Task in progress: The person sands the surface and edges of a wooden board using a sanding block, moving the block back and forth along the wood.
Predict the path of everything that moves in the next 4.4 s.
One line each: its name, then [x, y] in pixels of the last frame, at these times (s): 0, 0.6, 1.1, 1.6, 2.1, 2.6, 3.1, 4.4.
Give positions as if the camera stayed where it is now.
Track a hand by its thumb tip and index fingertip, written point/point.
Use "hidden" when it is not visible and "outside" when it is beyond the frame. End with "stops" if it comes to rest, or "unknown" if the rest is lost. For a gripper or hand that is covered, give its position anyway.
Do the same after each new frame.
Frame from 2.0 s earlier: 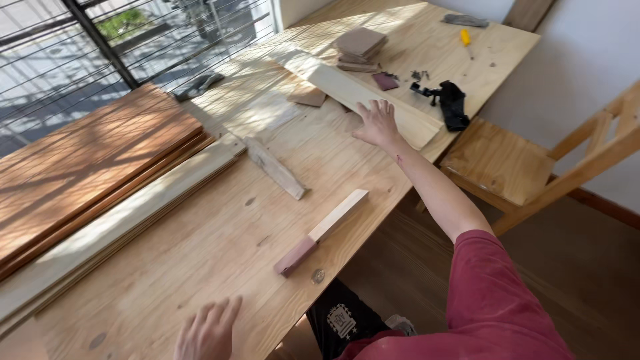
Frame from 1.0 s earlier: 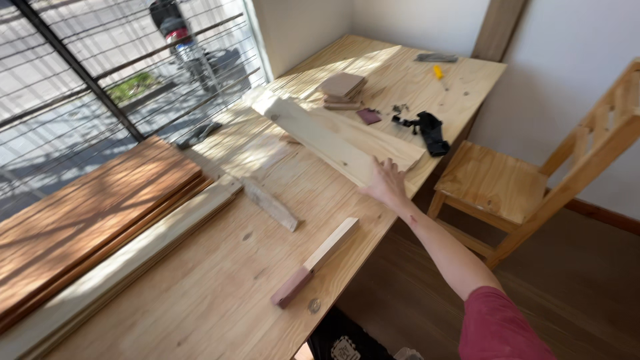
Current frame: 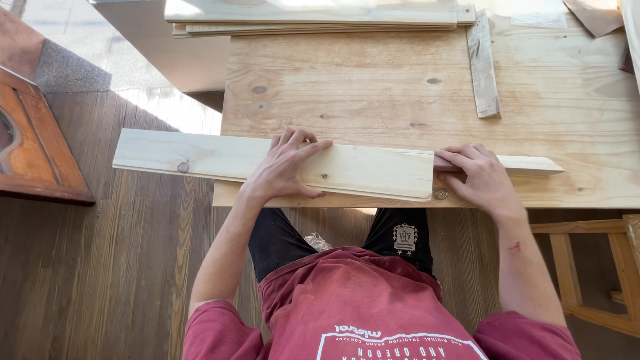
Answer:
pale pine board: [274, 164] [278, 151] [279, 151] [275, 151] [279, 150] [275, 151] stops
sanding block stick with sandpaper: [490, 164] [455, 166] [440, 150] [418, 153] [462, 147] [470, 162] [472, 189] [462, 159]
left hand: [322, 197]/[330, 142] [362, 176]/[360, 123] [364, 173]/[359, 122] [363, 173]/[359, 122] [360, 175]/[362, 124] stops
right hand: [447, 175]/[440, 153] [403, 165]/[402, 144] [388, 148]/[382, 133] [378, 150]/[369, 138] [408, 145]/[400, 133] [421, 152]/[418, 140] [427, 163]/[433, 148] [412, 144]/[417, 138]

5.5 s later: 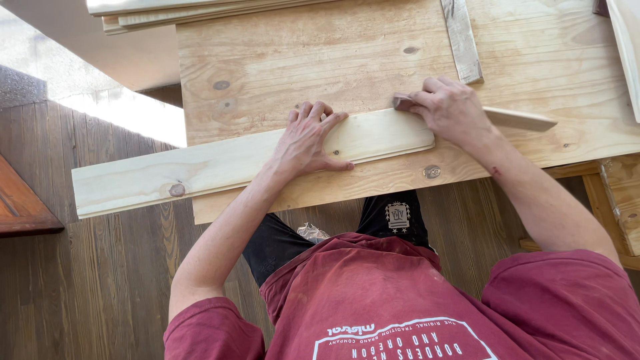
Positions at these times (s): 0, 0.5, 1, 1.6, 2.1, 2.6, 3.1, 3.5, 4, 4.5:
pale pine board: [254, 160] [257, 159] [265, 160] [293, 165] stops
sanding block stick with sandpaper: [474, 114] [479, 112] [438, 138] [460, 140] [448, 140] [434, 164] [457, 151] [453, 144] [438, 146] [434, 143]
left hand: [354, 169]/[346, 116] [353, 169]/[347, 115] [321, 181]/[304, 129] [351, 188]/[332, 136] stops
right hand: [410, 107]/[417, 103] [410, 112]/[414, 106] [375, 138]/[370, 122] [395, 133]/[389, 122] [387, 138]/[380, 123] [379, 161]/[368, 147] [399, 141]/[388, 127] [396, 138]/[384, 123] [379, 134]/[373, 121] [376, 135]/[373, 121]

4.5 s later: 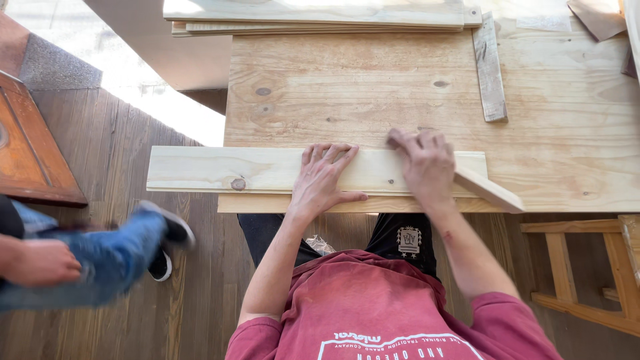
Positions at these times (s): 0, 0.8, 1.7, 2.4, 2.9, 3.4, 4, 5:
sanding block stick with sandpaper: [455, 172] [477, 181] [464, 175] [458, 177] [458, 180] [458, 184] [466, 180] [459, 184]
right hand: [399, 156]/[398, 143] [416, 161]/[418, 151] [403, 159]/[402, 146] [397, 161]/[398, 148] [396, 165]/[396, 155] [396, 164]/[398, 151] [403, 164]/[404, 153] [396, 171]/[398, 161]

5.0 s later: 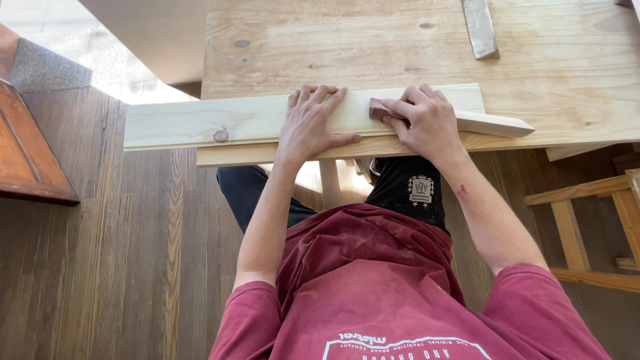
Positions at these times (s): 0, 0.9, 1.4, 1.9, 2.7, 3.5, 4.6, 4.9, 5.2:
sanding block stick with sandpaper: [452, 120] [455, 110] [439, 114] [443, 126] [434, 123] [428, 122] [425, 107] [445, 105] [447, 123]
left hand: [361, 140]/[345, 91] [350, 138]/[329, 88] [347, 140]/[327, 93] [329, 141]/[321, 89] [333, 141]/[320, 91] [334, 142]/[321, 93] [332, 143]/[323, 94] [335, 141]/[325, 93] [338, 142]/[327, 95]
right hand: [385, 114]/[386, 104] [385, 95]/[381, 85] [376, 110]/[370, 99] [382, 121]/[380, 108] [373, 115]/[370, 105] [367, 118]/[360, 109] [361, 101]/[354, 93] [375, 97]/[368, 86] [382, 120]/[372, 112]

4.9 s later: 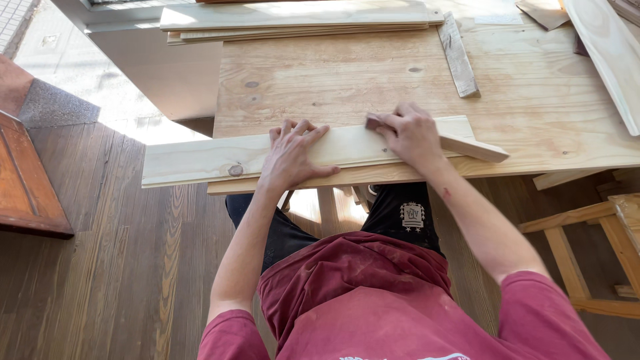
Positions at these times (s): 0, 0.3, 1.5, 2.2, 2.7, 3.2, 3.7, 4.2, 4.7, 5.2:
pale pine board: [310, 151] [307, 151] [351, 151] [351, 148] [358, 147] [357, 147] [360, 147] [382, 147] stops
sanding block stick with sandpaper: [437, 139] [439, 155] [445, 145] [429, 153] [425, 134] [454, 145] [436, 150] [427, 151] [409, 150] [403, 156]
left hand: [338, 172]/[327, 129] [340, 173]/[329, 131] [350, 175]/[334, 132] [351, 174]/[335, 131] [360, 173]/[341, 129] [358, 173]/[339, 129] [355, 173]/[338, 129] [331, 175]/[310, 131] stops
right hand: [373, 132]/[366, 123] [380, 153]/[371, 146] [384, 141]/[379, 133] [371, 154]/[366, 147] [365, 131]/[367, 125] [394, 139]/[393, 129] [380, 146]/[375, 139] [368, 145]/[365, 136] [353, 144]/[351, 136] [348, 155]/[342, 146]

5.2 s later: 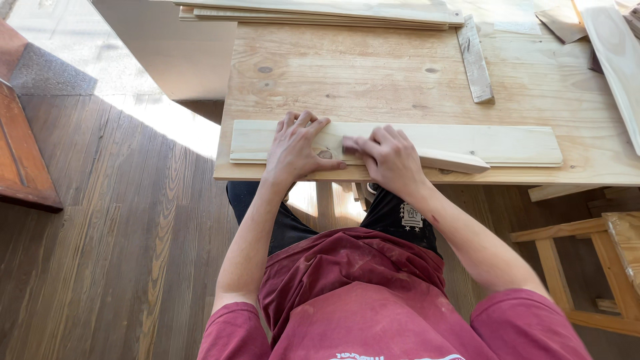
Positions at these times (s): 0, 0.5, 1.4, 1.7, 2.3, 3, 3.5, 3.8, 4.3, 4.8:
pale pine board: [394, 144] [397, 143] [420, 144] stops
sanding block stick with sandpaper: [416, 156] [422, 162] [415, 158] [404, 148] [419, 150] [390, 157] [393, 139] [383, 141] [390, 137] [408, 151]
left hand: [346, 169]/[329, 122] [346, 168]/[328, 122] [329, 166]/[316, 122] [329, 166]/[316, 121] [328, 167]/[316, 120] [325, 170]/[314, 121] [309, 134]/[312, 120] stops
right hand: [360, 150]/[354, 140] [363, 156]/[360, 148] [359, 159]/[355, 150] [346, 145]/[343, 136] [357, 145]/[353, 137] [333, 151]/[327, 143] [338, 151]/[335, 144] [331, 157]/[327, 150] [333, 146]/[334, 140] [353, 155]/[352, 147]

